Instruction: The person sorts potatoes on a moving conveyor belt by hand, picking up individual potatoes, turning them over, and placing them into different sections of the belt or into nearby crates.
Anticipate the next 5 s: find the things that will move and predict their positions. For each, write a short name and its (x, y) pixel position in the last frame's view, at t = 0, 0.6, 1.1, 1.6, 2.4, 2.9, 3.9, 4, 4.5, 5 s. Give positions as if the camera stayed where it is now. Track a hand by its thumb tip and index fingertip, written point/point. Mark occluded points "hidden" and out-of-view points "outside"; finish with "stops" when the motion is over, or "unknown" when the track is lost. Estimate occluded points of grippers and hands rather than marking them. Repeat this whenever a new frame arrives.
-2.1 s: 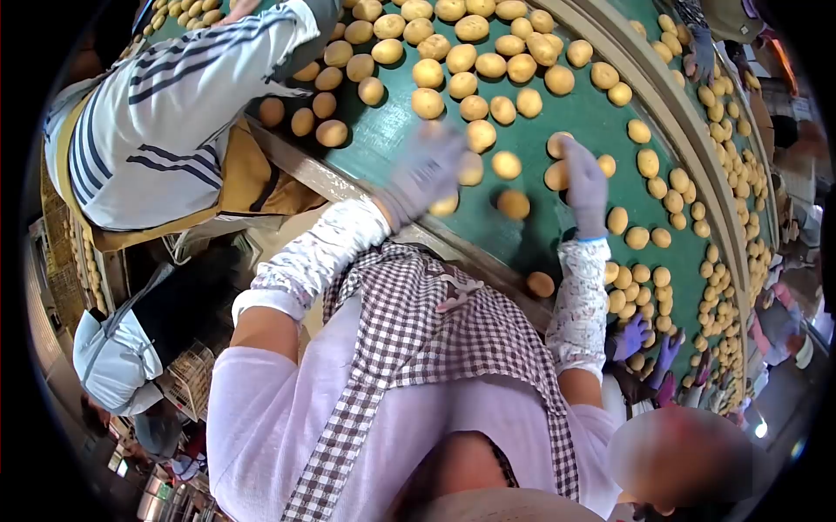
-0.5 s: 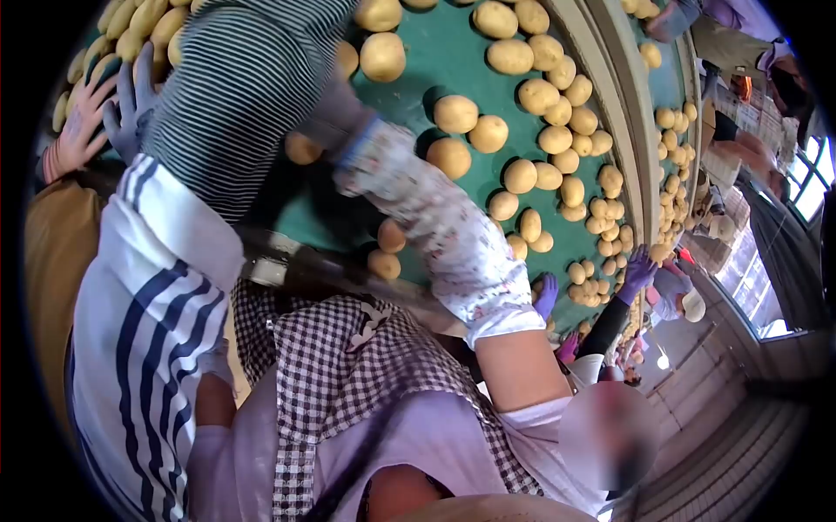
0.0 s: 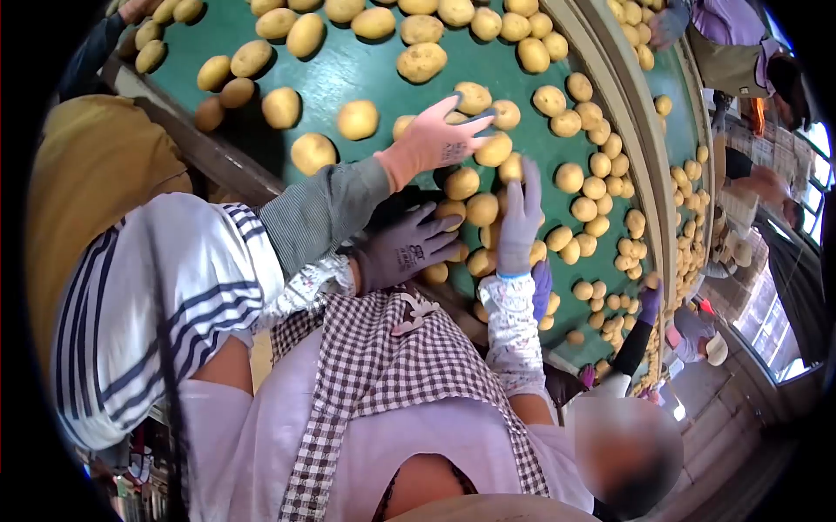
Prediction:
left hand: (454, 121)/(483, 115) (302, 76)/(316, 40) (456, 172)/(484, 145) (296, 177)/(304, 148) (240, 192)/(245, 168) (225, 226)/(226, 209) (226, 281)/(211, 269) (232, 283)/(218, 269) (334, 202)/(360, 181) (413, 128)/(423, 96)
right hand: (528, 182)/(531, 162) (381, 95)/(371, 72) (467, 162)/(473, 134) (435, 260)/(445, 245) (381, 281)/(394, 259) (380, 292)/(400, 270) (264, 160)/(274, 137) (252, 193)/(253, 167) (467, 81)/(493, 73) (572, 91)/(581, 74)

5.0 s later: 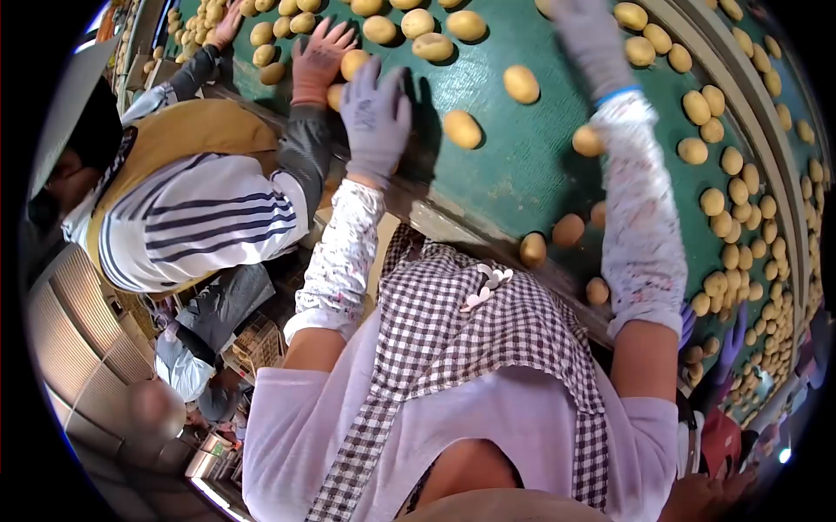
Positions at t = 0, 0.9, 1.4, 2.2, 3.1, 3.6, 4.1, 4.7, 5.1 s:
oval yellow potato: hidden hidden hidden hidden hidden hidden hidden (375, 72) (356, 85)
left hand: (406, 97)/(402, 70) (471, 180)/(480, 155) (491, 180)/(495, 153) (433, 162)/(441, 136) (386, 131)/(395, 118) (423, 191)/(440, 162) (396, 175)/(402, 153) (347, 101)/(341, 83) (355, 153)/(366, 123)
right hand: (542, 12)/outside (493, 64)/(488, 39) (476, 119)/(480, 95) (453, 107)/(446, 85) (532, 88)/(531, 70) (377, 81)/(380, 61) (539, 84)/(532, 74) (592, 88)/(572, 80) (366, 83)/(364, 71)

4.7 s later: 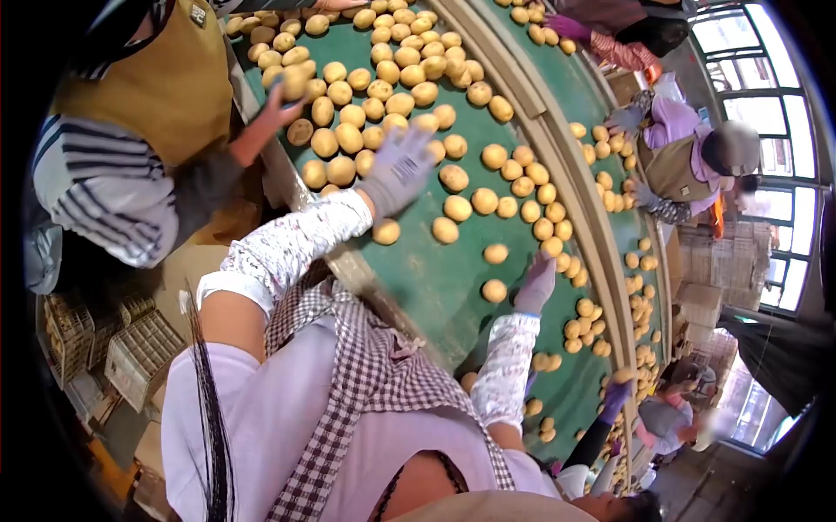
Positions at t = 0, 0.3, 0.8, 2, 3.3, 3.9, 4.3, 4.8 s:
blemished yellow potato: hidden hidden hidden hidden (473, 302) (432, 312) hidden hidden
left hand: (417, 180)/(421, 164) (390, 220)/(411, 203) (392, 68)/(400, 57) (379, 193)/(395, 160) (430, 109)/(438, 95) (404, 346)/(427, 330) (437, 222)/(451, 199) (532, 358)/(548, 343)
right hand: (548, 252)/(534, 241) (457, 186)/(451, 173) (559, 268)/(551, 257) (516, 173)/(525, 169) (574, 178)/(575, 170) (511, 221)/(527, 217) (556, 222)/(563, 216) (604, 309)/(601, 299)

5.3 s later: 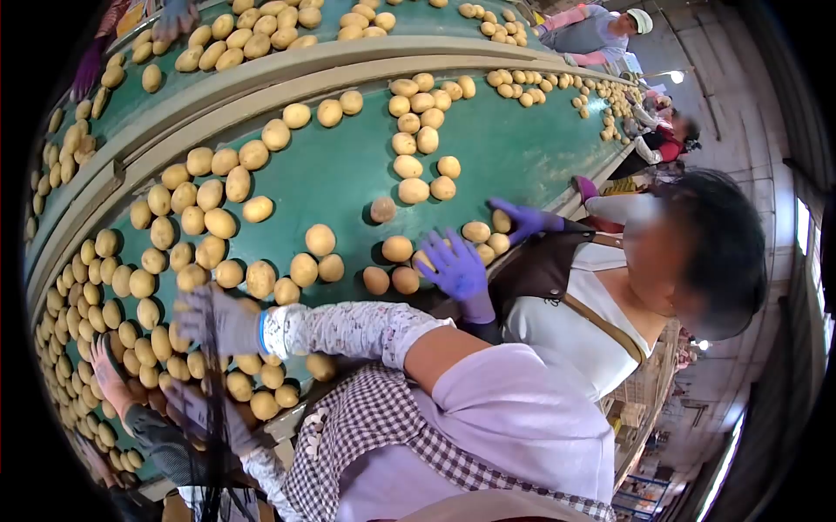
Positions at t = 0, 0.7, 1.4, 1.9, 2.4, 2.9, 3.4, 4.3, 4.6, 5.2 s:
left hand: (207, 371)/(175, 369) (184, 358)/(150, 354) (230, 359)/(196, 334) (146, 408)/(128, 391) (302, 377)/(297, 344) (227, 400)/(197, 384) (242, 412)/(218, 398) (164, 384)/(148, 369) (285, 394)/(265, 375) (259, 387)/(249, 369)
right hand: (207, 346)/(189, 328) (292, 188)/(290, 178) (383, 146)/(387, 132) (436, 150)/(442, 137) (190, 292)/(177, 276) (375, 144)/(376, 128) (265, 235)/(260, 215) (193, 271)/(185, 240) (179, 219)/(185, 205) (209, 227)/(202, 201)

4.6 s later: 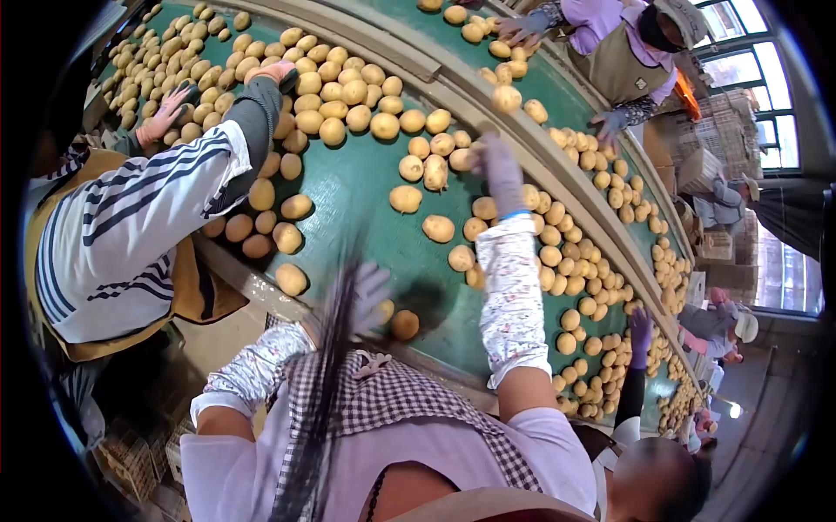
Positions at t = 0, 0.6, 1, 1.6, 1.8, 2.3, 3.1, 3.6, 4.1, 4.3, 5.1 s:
left hand: (377, 309)/(389, 285) (355, 281)/(368, 265) (332, 204)/(334, 187) (319, 244)/(335, 217) (284, 177)/(287, 156) (336, 258)/(351, 234) (326, 192)/(353, 171) (365, 250)/(382, 229) (329, 231)/(338, 219) (263, 185)/(265, 174) (352, 197)/(372, 184)
right hand: (470, 151)/(471, 147) (451, 170)/(463, 152) (452, 170)/(457, 158) (421, 185)/(431, 179) (433, 205)/(446, 193) (470, 174)/(483, 168) (464, 157)/(465, 150) (430, 184)/(441, 169) (422, 150)/(440, 135) (432, 166)/(448, 149) (451, 164)/(456, 147)

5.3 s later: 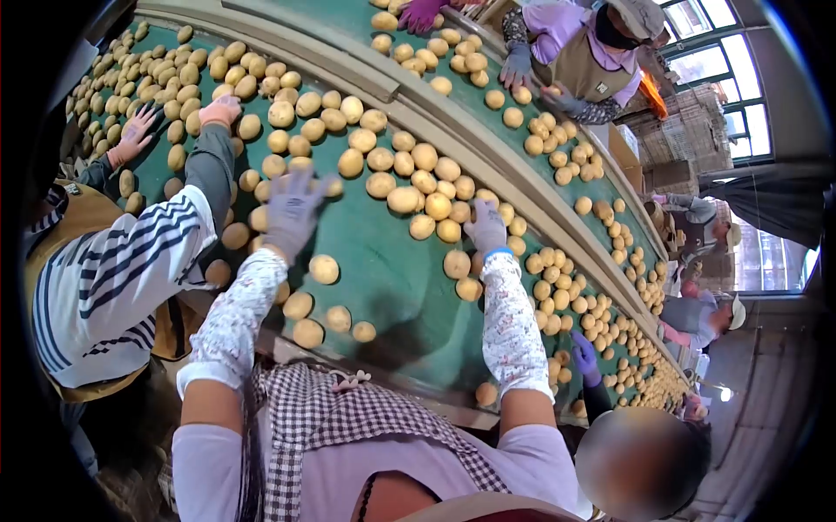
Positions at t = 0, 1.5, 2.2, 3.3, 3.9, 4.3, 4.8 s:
left hand: (309, 213)/(324, 182) (367, 299)/(382, 298) (295, 226)/(283, 213) (337, 331)/(330, 308) (362, 327)/(352, 302) (217, 198)/(213, 181) (219, 104)/(252, 124)
right hand: (466, 219)/(474, 206) (454, 209)/(478, 191) (390, 198)/(405, 190) (441, 198)/(456, 187) (456, 275)/(457, 260) (259, 151)/(266, 139) (255, 141)/(265, 138)

